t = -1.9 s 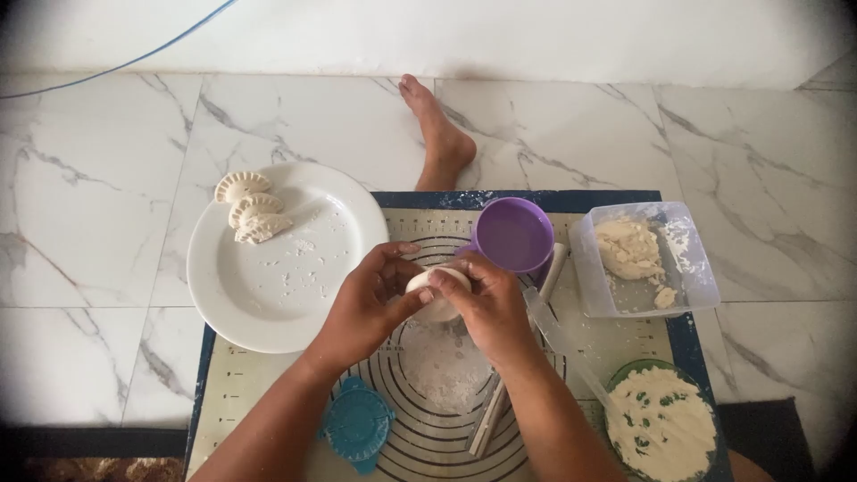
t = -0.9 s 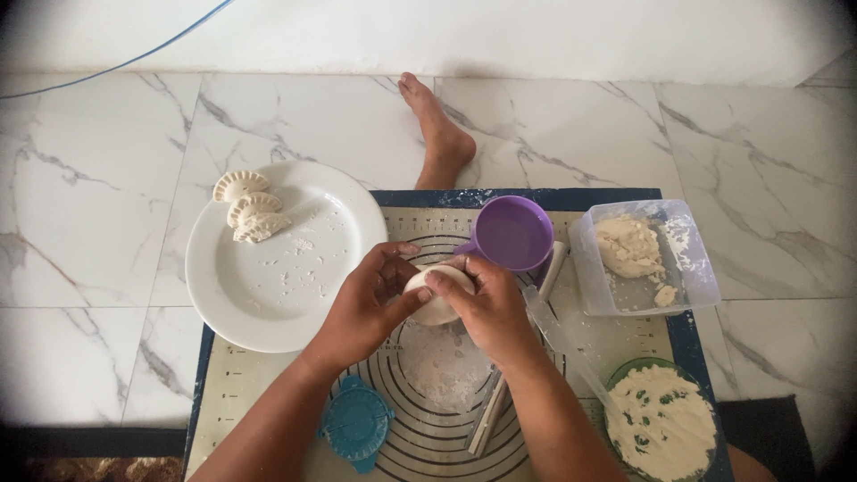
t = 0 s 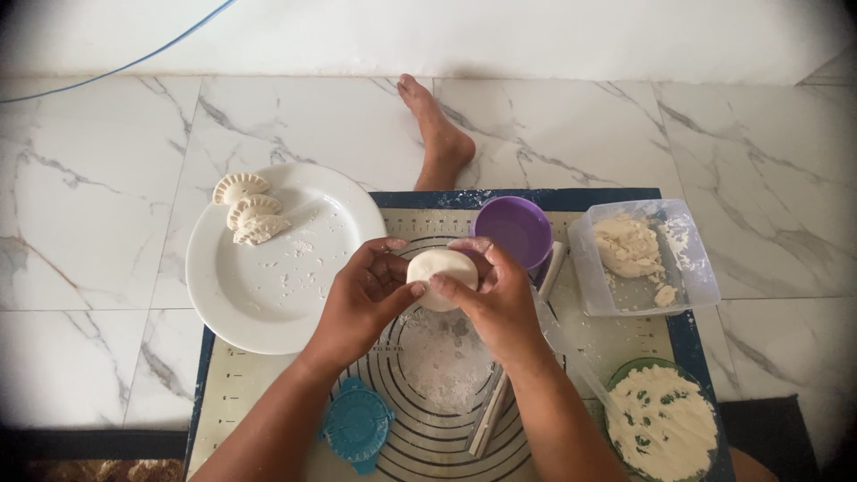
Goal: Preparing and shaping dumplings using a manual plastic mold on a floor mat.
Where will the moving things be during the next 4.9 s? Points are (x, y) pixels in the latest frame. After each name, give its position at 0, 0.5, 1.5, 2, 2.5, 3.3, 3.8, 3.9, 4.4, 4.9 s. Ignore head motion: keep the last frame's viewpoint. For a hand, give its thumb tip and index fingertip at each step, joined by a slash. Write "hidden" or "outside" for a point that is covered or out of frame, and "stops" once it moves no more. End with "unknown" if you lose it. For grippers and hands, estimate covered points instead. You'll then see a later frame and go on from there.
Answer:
large piece of white dough: (442, 276) (441, 282) (508, 265) (494, 279) (488, 295) (499, 309) (431, 294) (449, 292) (477, 297) (462, 278)
left hand: (418, 293)/(403, 246) (413, 285)/(401, 243) (380, 257)/(387, 239) (378, 259)/(387, 242) (382, 260)/(390, 246) (383, 260)/(393, 247) (369, 251)/(380, 240) (355, 247)/(367, 238) (356, 248)/(368, 240) (359, 249)/(371, 244)
right hand: (430, 281)/(450, 245) (420, 291)/(440, 252) (550, 233)/(520, 221) (522, 243)/(503, 231) (531, 234)/(484, 264) (530, 236)/(496, 289) (439, 270)/(433, 253) (448, 259)/(434, 252) (496, 240)/(467, 259) (511, 243)/(461, 227)

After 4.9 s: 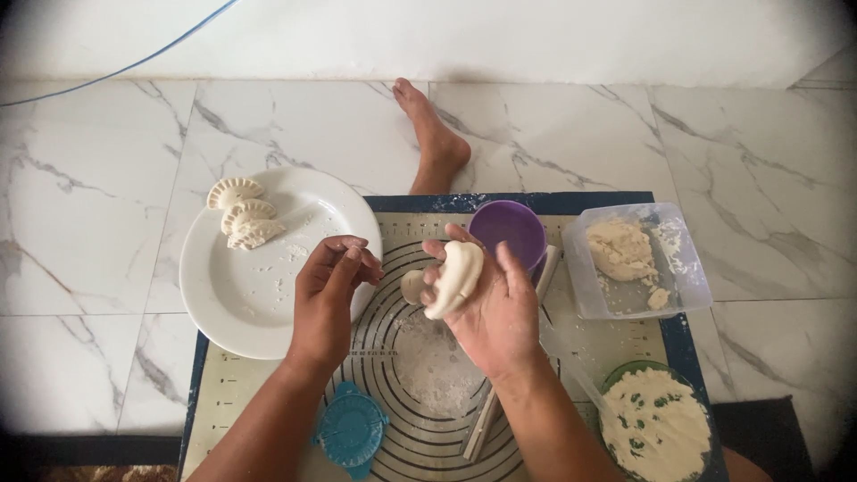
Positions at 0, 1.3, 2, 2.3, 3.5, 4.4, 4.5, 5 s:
large piece of white dough: (457, 278) (460, 288) (470, 290) (470, 282) (468, 314) (471, 318) (469, 317) (464, 299)
right hand: (505, 243)/(455, 228) (468, 251)/(446, 241) (488, 244)/(468, 265) (478, 246)/(462, 234) (472, 250)/(458, 285) (465, 255)/(465, 290) (464, 259)/(466, 292) (474, 250)/(459, 278)

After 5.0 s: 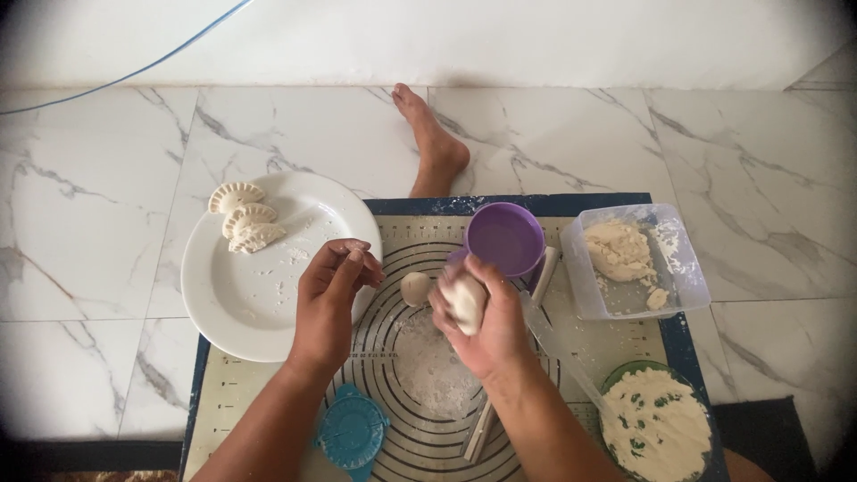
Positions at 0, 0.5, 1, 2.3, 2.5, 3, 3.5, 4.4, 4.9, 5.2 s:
large piece of white dough: (465, 303) (450, 287) (466, 299) (464, 307) (447, 283) (469, 311) (525, 237) (512, 214) (466, 291) (461, 315)
right hand: (474, 253)/(459, 281) (462, 256)/(443, 247) (483, 251)/(458, 279) (480, 252)/(460, 293) (466, 256)/(438, 250) (491, 250)/(466, 293) (507, 258)/(525, 211) (498, 228)/(513, 199) (505, 232)/(459, 265) (486, 253)/(456, 307)

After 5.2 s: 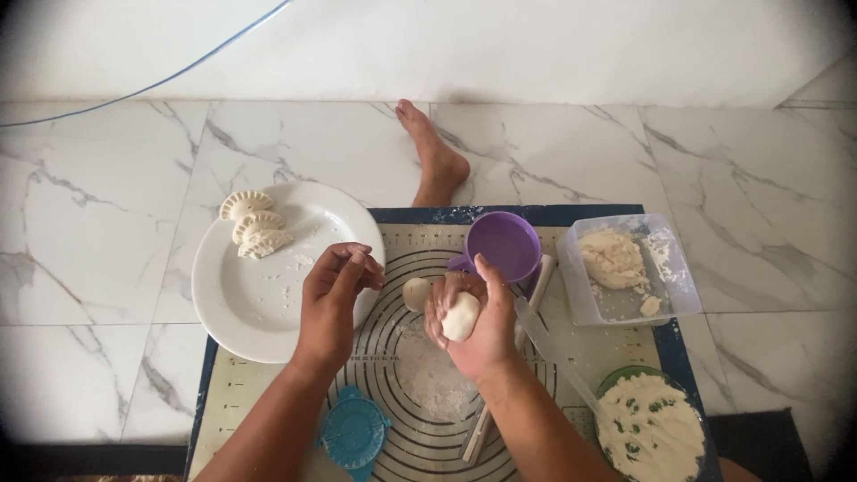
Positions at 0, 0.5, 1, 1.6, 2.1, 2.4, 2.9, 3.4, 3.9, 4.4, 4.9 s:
large piece of white dough: (461, 316) (444, 307) (462, 325) (435, 299) (464, 327) (432, 281) (468, 321) (471, 309) (461, 296) (444, 287) (474, 315)
right hand: (484, 256)/(456, 307) (447, 277)/(433, 272) (486, 255)/(464, 317) (443, 269)/(429, 264) (494, 252)/(473, 312) (451, 263)/(441, 249) (496, 253)/(473, 311) (496, 251)/(462, 293) (478, 257)/(448, 262) (478, 256)/(453, 256) (499, 250)/(476, 304)

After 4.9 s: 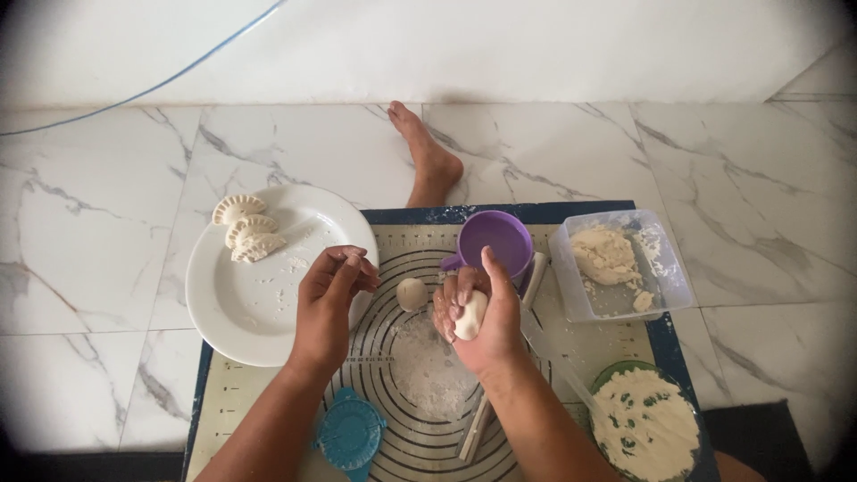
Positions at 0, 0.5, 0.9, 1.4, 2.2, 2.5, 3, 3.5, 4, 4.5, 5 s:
large piece of white dough: (470, 315) (462, 307) (441, 301) (442, 303) (461, 298) (472, 312) (476, 312) (469, 305) (463, 294) (444, 316) (377, 281)
left hand: (353, 259)/(367, 253) (349, 272)/(357, 262) (266, 436)/(217, 431) (378, 246)/(380, 229) (373, 242)/(376, 232) (371, 243)/(374, 232) (373, 245)/(378, 234) (376, 245)/(381, 234) (378, 246)/(383, 235) (474, 352)/(467, 276) (399, 275)/(392, 260)
right hand: (494, 250)/(472, 303) (463, 258)/(453, 290) (446, 267)/(438, 266) (454, 269)/(439, 268) (479, 250)/(457, 266) (494, 250)/(474, 301) (501, 253)/(477, 302) (485, 251)/(458, 286) (478, 252)/(456, 251) (505, 248)/(450, 257) (529, 248)/(453, 222)

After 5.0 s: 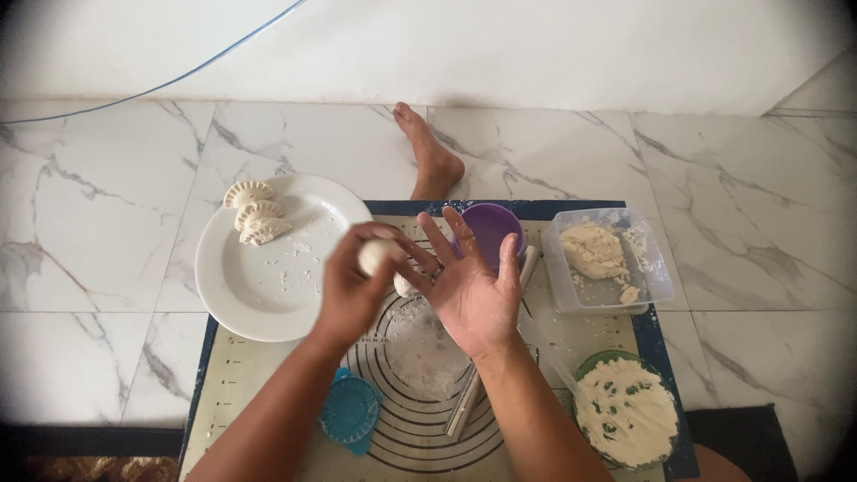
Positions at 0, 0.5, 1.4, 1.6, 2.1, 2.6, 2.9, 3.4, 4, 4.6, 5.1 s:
large piece of white dough: (379, 257) (348, 269) (398, 265) (410, 264) (365, 266) (354, 264) (353, 228) (334, 255) (337, 244) (342, 238) (351, 231)
left hand: (400, 252)/(394, 238) (348, 221)/(353, 259) (422, 272)/(426, 280) (425, 276)/(431, 282) (382, 254)/(392, 258) (353, 248)/(351, 237) (336, 220)/(347, 199) (319, 210)/(327, 239) (316, 209)/(331, 218) (332, 207)/(343, 206) (333, 207)/(351, 201)
right hand: (522, 233)/(452, 208) (521, 233)/(449, 205) (542, 248)/(462, 200) (545, 244)/(465, 200) (543, 232)/(472, 194) (535, 227)/(468, 194) (534, 228)/(462, 195) (519, 229)/(446, 204) (510, 230)/(438, 214) (510, 230)/(439, 218) (508, 231)/(437, 222)

